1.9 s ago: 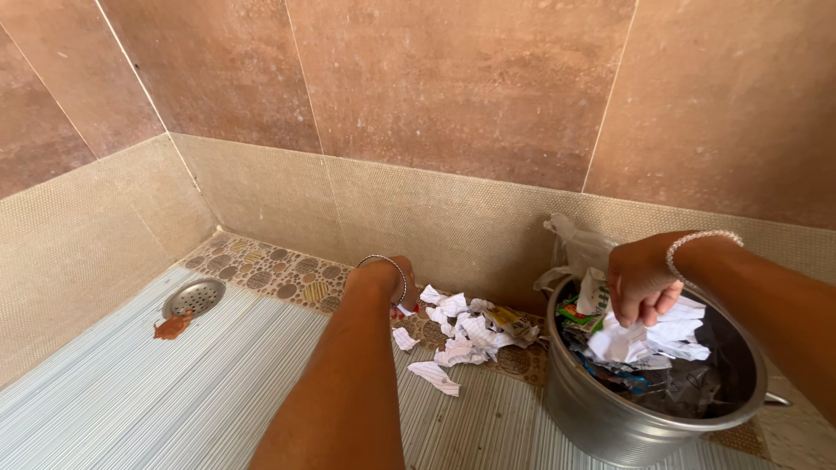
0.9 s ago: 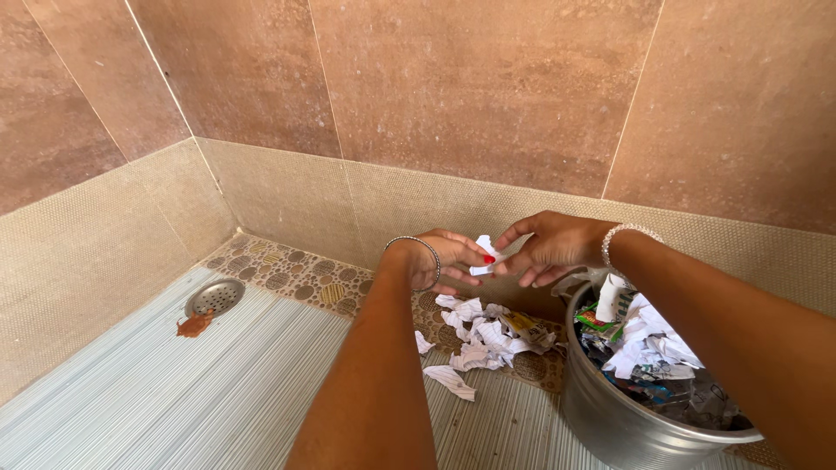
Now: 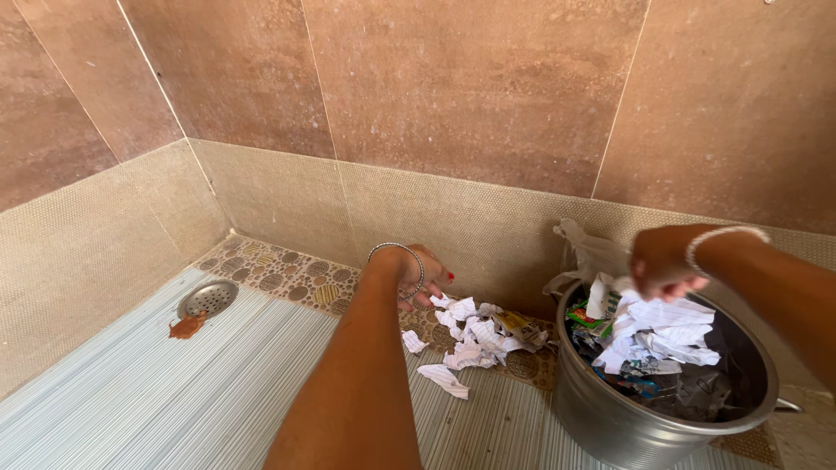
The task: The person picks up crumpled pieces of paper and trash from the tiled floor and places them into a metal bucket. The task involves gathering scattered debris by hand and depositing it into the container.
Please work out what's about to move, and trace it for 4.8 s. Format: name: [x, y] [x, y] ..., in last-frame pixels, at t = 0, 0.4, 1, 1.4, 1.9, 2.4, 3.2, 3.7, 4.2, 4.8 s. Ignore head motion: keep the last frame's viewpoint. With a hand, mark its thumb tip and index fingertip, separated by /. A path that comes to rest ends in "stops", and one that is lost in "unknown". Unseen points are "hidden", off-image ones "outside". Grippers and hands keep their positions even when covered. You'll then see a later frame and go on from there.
crumpled white lined paper: hidden hidden hidden hidden hidden hidden [428, 365] [441, 366] [431, 354] [439, 312]
printed newspaper scrap: [520, 328] [520, 328] [520, 328] [520, 328] [520, 328] [497, 336] [463, 349] [465, 348] [461, 347] [459, 336]
small white paper scrap: [413, 341] [413, 341] [413, 341] [413, 341] [413, 341] [380, 303] [377, 302] [377, 302] [377, 302] hidden
left hand: [447, 278]/[442, 280] [442, 284]/[437, 294] [419, 305]/[414, 307] [391, 314]/[387, 308] [410, 324]/[408, 308] [421, 332]/[418, 309] [398, 332]/[402, 317] [416, 361]/[415, 353] [416, 361]/[411, 359] [435, 303]/[427, 306]
right hand: [654, 299]/[649, 298] [731, 342]/[714, 335] [561, 278]/[561, 279] [499, 298]/[497, 292] [481, 313]/[484, 290] [476, 307]/[497, 286] [471, 331]/[459, 332] [466, 354]/[454, 329] [464, 349]/[454, 329] [448, 318]/[446, 307]

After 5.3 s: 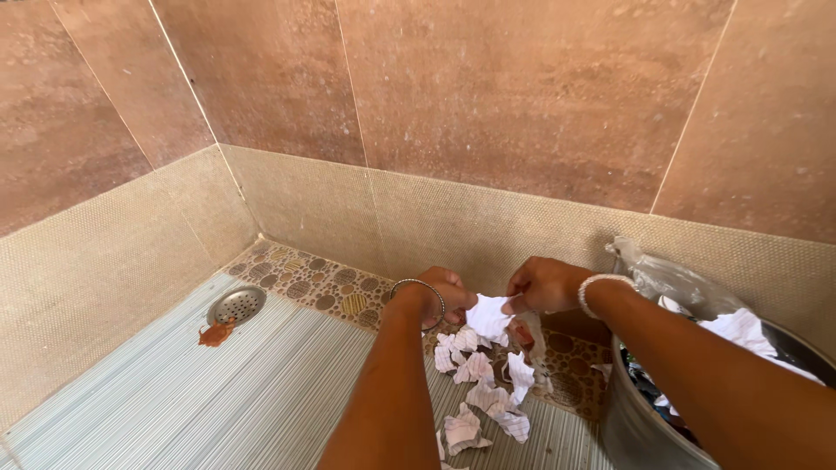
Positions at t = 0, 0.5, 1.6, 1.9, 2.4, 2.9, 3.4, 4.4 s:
crumpled white lined paper: [490, 317] [503, 272] [705, 364] [707, 365] [707, 365] [707, 365] [707, 365] hidden
printed newspaper scrap: [525, 337] [523, 313] [482, 330] [502, 326] [576, 254] [659, 313] [655, 327] [655, 327]
left hand: [472, 302]/[459, 304] [501, 324]/[491, 294] [466, 323]/[460, 311] [477, 320]/[476, 309] [544, 259]/[548, 253] [495, 278]/[494, 281] [485, 292]/[488, 293] [433, 337]/[425, 338]
right hand: [506, 312]/[513, 305] [515, 273]/[520, 279] [718, 368]/[715, 349] [656, 306]/[669, 310] [586, 277]/[588, 284] [690, 318]/[685, 310] [669, 272]/[669, 268] [531, 338]/[529, 335]

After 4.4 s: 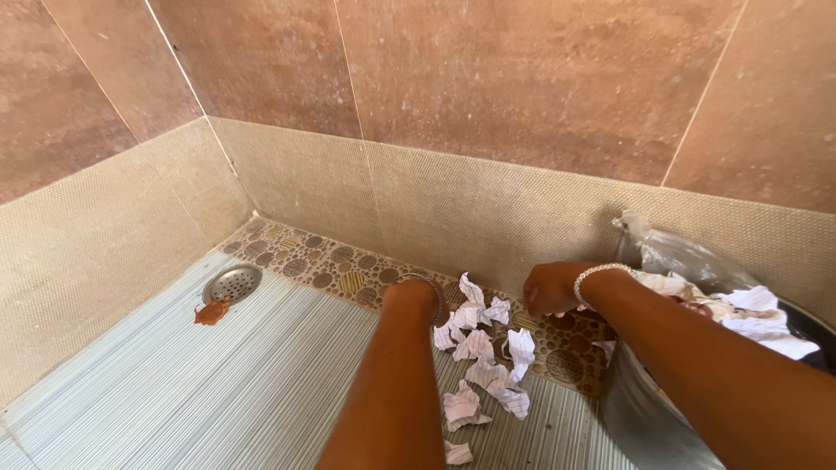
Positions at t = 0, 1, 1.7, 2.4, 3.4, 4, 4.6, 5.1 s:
crumpled white paper piece: [520, 351] [520, 351] [519, 331] [502, 272] [722, 370] [713, 358] stops
left hand: [433, 316]/[424, 318] [467, 361]/[460, 363] [482, 305]/[481, 311] [469, 260]/[477, 269] [483, 299]/[474, 307] [475, 303]/[463, 314] [447, 310]/[436, 314] [448, 321]/[441, 319]
right hand: [534, 317]/[532, 314] [505, 332]/[504, 332] [522, 327]/[515, 321] [531, 290]/[519, 271] [723, 327]/[709, 320] [632, 300]/[620, 301] [561, 306]/[553, 308] [529, 311]/[524, 310]

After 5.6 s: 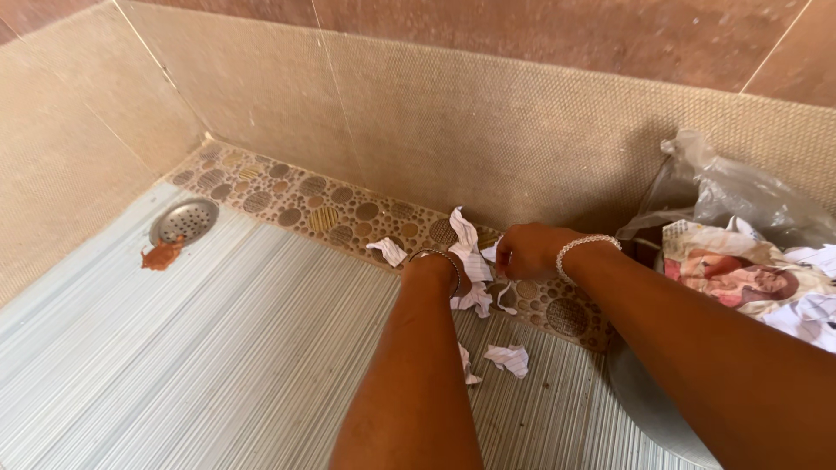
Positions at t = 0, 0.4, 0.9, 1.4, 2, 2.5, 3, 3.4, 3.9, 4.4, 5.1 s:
long crumpled white paper: [473, 264] [468, 263] [484, 246] [528, 198] [628, 237] [773, 311] [750, 357] stops
left hand: [447, 292]/[441, 286] [450, 298]/[445, 288] [459, 270]/[458, 254] [520, 217]/[519, 211] [448, 256]/[445, 250] [452, 271]/[448, 261] [440, 270]/[436, 258] [442, 277]/[439, 262] [418, 273]/[417, 257] [425, 278]/[422, 262] [452, 317]/[450, 303]
right hand: [506, 276]/[505, 272] [501, 280]/[503, 274] [512, 271]/[496, 243] [540, 233]/[507, 180] [669, 230]/[666, 222] outside outside [708, 283]/[703, 276] [590, 269]/[591, 267] [541, 274]/[535, 275] [511, 285]/[511, 288]

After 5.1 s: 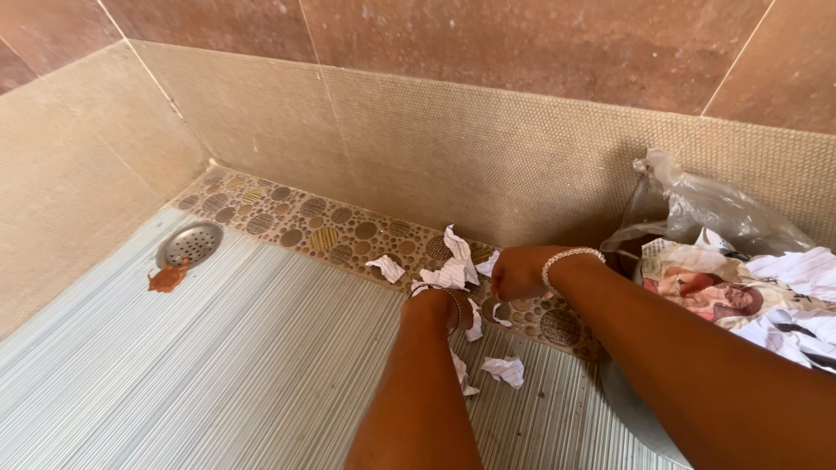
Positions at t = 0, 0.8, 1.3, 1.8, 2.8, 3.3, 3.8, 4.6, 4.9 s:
crumpled pinkish paper: [472, 320] [476, 322] [507, 244] [563, 217] [791, 262] stops
left hand: [448, 331]/[445, 317] [472, 319]/[468, 303] [509, 235]/[499, 218] [464, 249]/[457, 250] [439, 280]/[428, 256] [432, 284]/[421, 257] [417, 281]/[408, 252] [432, 307]/[422, 279] [430, 315]/[419, 287]
right hand: [501, 298]/[502, 301] [513, 298]/[511, 298] [486, 275]/[494, 241] [562, 246]/[574, 251] [761, 268]/[751, 250] [632, 268]/[621, 250] [555, 269]/[551, 254] [504, 288]/[503, 280] [493, 291]/[490, 282]

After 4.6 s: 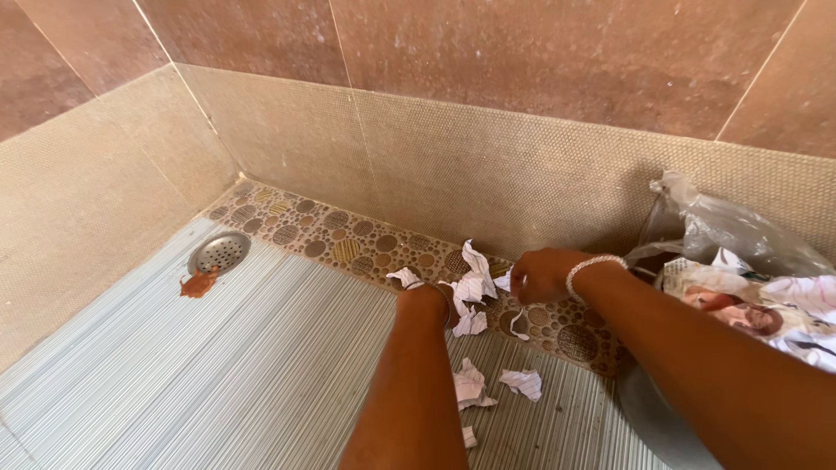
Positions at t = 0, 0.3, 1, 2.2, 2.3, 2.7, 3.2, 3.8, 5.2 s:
small crumpled white paper: [461, 290] [461, 290] [460, 291] [552, 266] [584, 260] [731, 283] [776, 303] stops
left hand: [449, 322]/[440, 294] [446, 330]/[436, 302] [444, 314]/[439, 307] [480, 274]/[479, 276] [465, 277]/[461, 277] [454, 286]/[448, 281] [446, 292]/[439, 282] [435, 300]/[429, 286] [470, 377]/[464, 359]
right hand: [521, 305]/[520, 297] [510, 308]/[507, 299] [508, 315]/[505, 309] [568, 268]/[571, 264] [603, 263]/[602, 255] [769, 278]/[744, 270] [801, 250]/[771, 259] [633, 269]/[618, 270] [502, 318]/[499, 319]

